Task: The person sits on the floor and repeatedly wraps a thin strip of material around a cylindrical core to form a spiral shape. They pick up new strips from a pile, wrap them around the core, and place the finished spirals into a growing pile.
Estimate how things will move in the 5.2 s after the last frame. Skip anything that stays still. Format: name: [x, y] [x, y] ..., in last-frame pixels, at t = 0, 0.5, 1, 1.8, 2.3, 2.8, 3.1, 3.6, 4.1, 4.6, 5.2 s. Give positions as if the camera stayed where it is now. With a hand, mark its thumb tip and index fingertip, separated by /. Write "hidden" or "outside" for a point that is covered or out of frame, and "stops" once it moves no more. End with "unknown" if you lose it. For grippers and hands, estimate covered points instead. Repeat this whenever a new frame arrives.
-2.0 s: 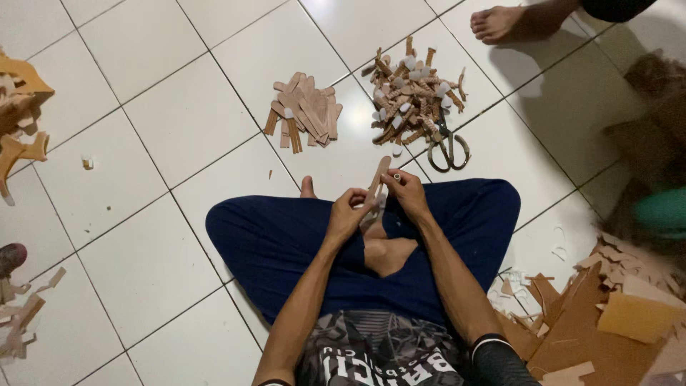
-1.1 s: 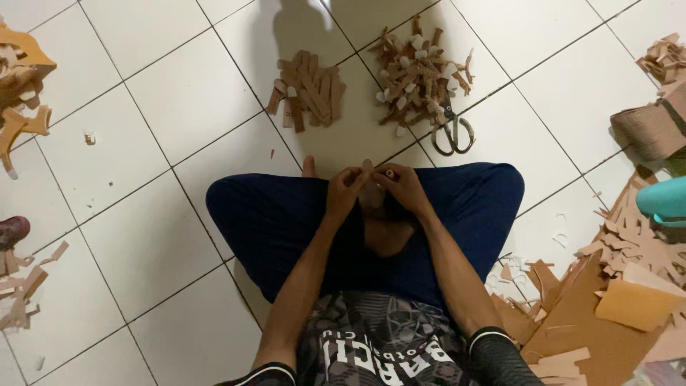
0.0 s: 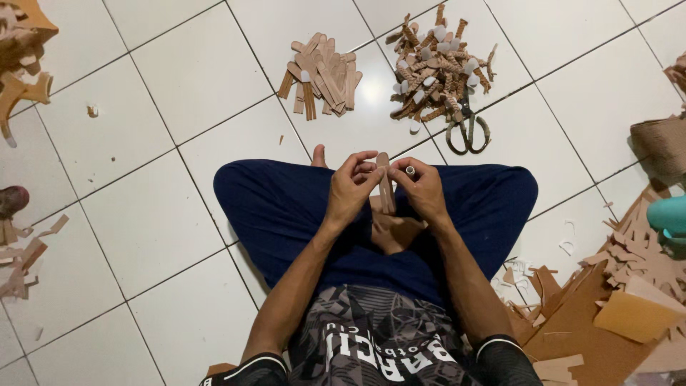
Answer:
small metal tube tool: [409, 172] [410, 176] [419, 175] [440, 171] [417, 185] [415, 195] [423, 189] [421, 185] [420, 185] [418, 184] [419, 172]
left hand: [382, 172]/[376, 155] [384, 178]/[377, 170] [387, 179]/[383, 173] [374, 174]/[375, 169] [385, 174]/[385, 169] [381, 176]/[391, 185] [392, 182]/[394, 183] [388, 187]/[389, 179] [387, 182]/[390, 177] [387, 179]/[384, 171] [390, 170]/[390, 167]
right hand: [391, 171]/[390, 172] [392, 174]/[387, 175] [395, 176]/[396, 169] [415, 168]/[417, 152] [394, 176]/[394, 170] [396, 179]/[402, 176] [401, 177]/[397, 176] [396, 174]/[396, 174] [395, 177]/[395, 171] [397, 175]/[395, 168] [398, 168]/[393, 171]

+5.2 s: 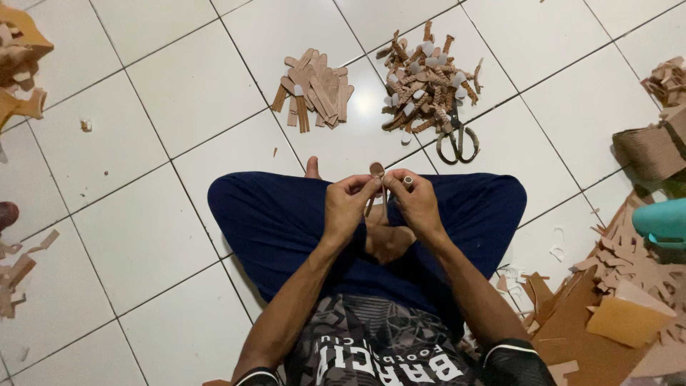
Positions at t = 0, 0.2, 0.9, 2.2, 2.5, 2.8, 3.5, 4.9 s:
tan slit leather strip: [378, 182] [376, 184] [375, 183] [371, 183] [373, 179] [370, 178] [368, 180] [358, 174]
small metal tube tool: [407, 182] [410, 187] [400, 174] [392, 200] [402, 190] [398, 191] [398, 189] [390, 193]
left hand: [379, 180]/[380, 178] [377, 188]/[378, 180] [375, 190]/[374, 184] [369, 183]/[373, 193] [374, 185]/[375, 186] [368, 184]/[372, 179] [367, 186]/[366, 182] [359, 180]/[359, 178]
right hand: [387, 179]/[383, 182] [385, 184]/[384, 182] [378, 167]/[374, 175] [376, 186]/[379, 180] [379, 182]/[377, 178] [377, 186]/[374, 179] [376, 183]/[376, 176] [366, 187]/[366, 181]

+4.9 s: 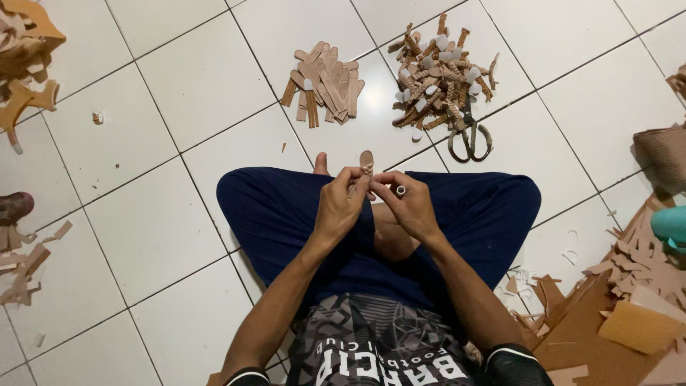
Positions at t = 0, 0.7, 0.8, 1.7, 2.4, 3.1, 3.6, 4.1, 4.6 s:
tan slit leather strip: [367, 170] [374, 168] [375, 168] [373, 166] [383, 175] [392, 181] [393, 183] [392, 183] [385, 180]
small metal tube tool: [400, 191] [407, 181] [406, 182] [413, 176] [400, 212] [398, 212] stops
left hand: [367, 177]/[368, 175] [374, 176]/[375, 176] [374, 177]/[373, 178] [372, 172]/[372, 158] [380, 185]/[384, 177] [387, 194]/[391, 183] stops
right hand: [374, 184]/[375, 177] [382, 175]/[378, 172] [382, 177]/[379, 175] [389, 173]/[390, 167] [432, 189]/[401, 223] [423, 190]/[397, 224] stops

